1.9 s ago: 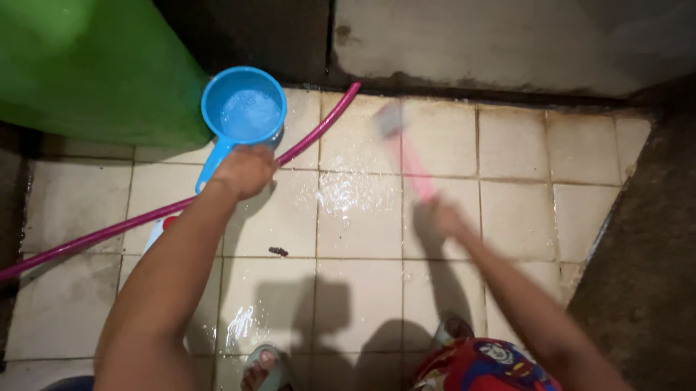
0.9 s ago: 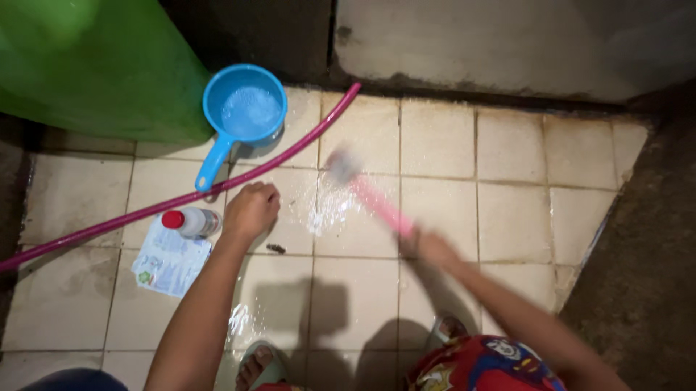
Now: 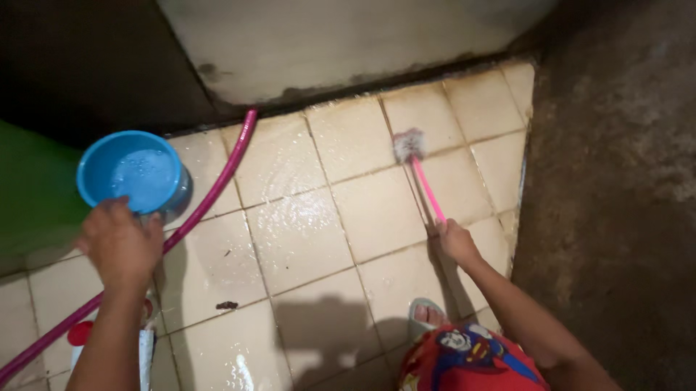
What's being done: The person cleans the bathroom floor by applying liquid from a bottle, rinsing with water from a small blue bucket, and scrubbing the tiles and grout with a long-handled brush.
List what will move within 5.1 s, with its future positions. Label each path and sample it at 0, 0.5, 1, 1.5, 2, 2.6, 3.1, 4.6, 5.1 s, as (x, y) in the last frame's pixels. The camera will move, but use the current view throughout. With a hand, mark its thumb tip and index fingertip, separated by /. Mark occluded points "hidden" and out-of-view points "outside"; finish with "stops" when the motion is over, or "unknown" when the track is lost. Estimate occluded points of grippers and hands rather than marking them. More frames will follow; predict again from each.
pink long-handled scrub brush: (423, 182) (391, 217) (461, 150) (338, 153) (316, 195) (326, 233) (423, 218) (458, 242) (376, 250)
left hand: (153, 219)/(117, 207) (230, 238)/(223, 228) (231, 270)/(230, 258) (235, 263)/(236, 254) (220, 261)/(220, 253) (215, 259)/(215, 254) (278, 228)/(281, 230) (287, 241)/(286, 238) (279, 240)/(272, 240)
right hand: (429, 226)/(431, 240) (432, 255)/(433, 260) (460, 189)/(461, 193) (373, 192)/(379, 196) (375, 208)/(380, 205) (379, 256)/(385, 258) (423, 288)/(435, 287) (465, 287)/(473, 293) (416, 300)/(421, 294)

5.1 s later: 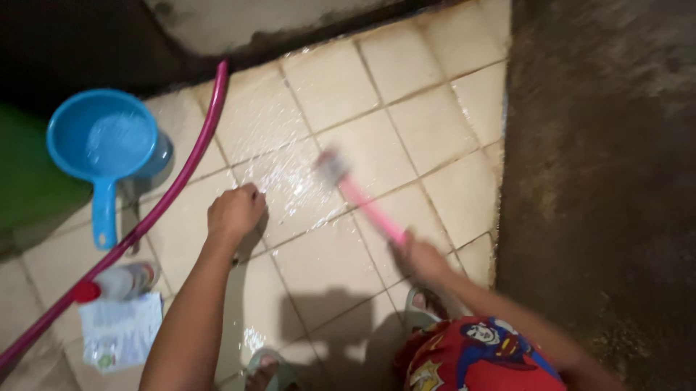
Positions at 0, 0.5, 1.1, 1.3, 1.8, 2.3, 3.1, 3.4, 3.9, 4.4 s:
pink long-handled scrub brush: (363, 203) (459, 189) (416, 141) (413, 140) (451, 167) (457, 175) (469, 143) (466, 165) (429, 199) (373, 161)
small blue bucket with handle: (106, 140) (106, 140) (106, 140) (93, 132) (255, 71) (388, 37) (272, 80) (204, 97) (205, 116) (166, 121)
left hand: (263, 194)/(256, 196) (271, 191)/(263, 197) (139, 158)/(104, 159) (109, 176)/(113, 195) (229, 117)/(205, 135) (383, 65)/(379, 67) (243, 125)/(227, 147) (190, 150)/(180, 175) (193, 168)/(184, 193) (166, 172)/(164, 201)
right hand: (405, 246)/(409, 241) (462, 230)/(467, 233) (425, 185)/(432, 190) (423, 183)/(419, 198) (457, 210)/(448, 219) (458, 228)/(453, 236) (462, 188)/(462, 202) (462, 205)/(466, 215) (447, 247)/(455, 242) (403, 202)/(417, 199)

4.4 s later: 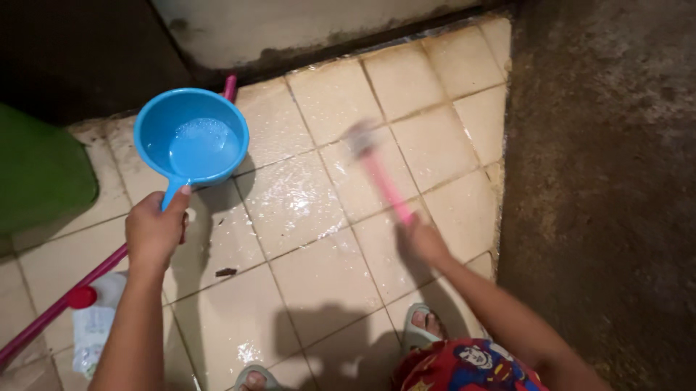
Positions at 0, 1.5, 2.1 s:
pink long-handled scrub brush: (382, 178) (387, 219) (356, 255)
small blue bucket with handle: (191, 139) (117, 167) (117, 167)
left hand: (187, 189)/(183, 217) (163, 205)/(138, 187) (218, 220)/(215, 203)
right hand: (412, 220)/(425, 217) (426, 257)/(436, 255) (407, 281)/(415, 274)

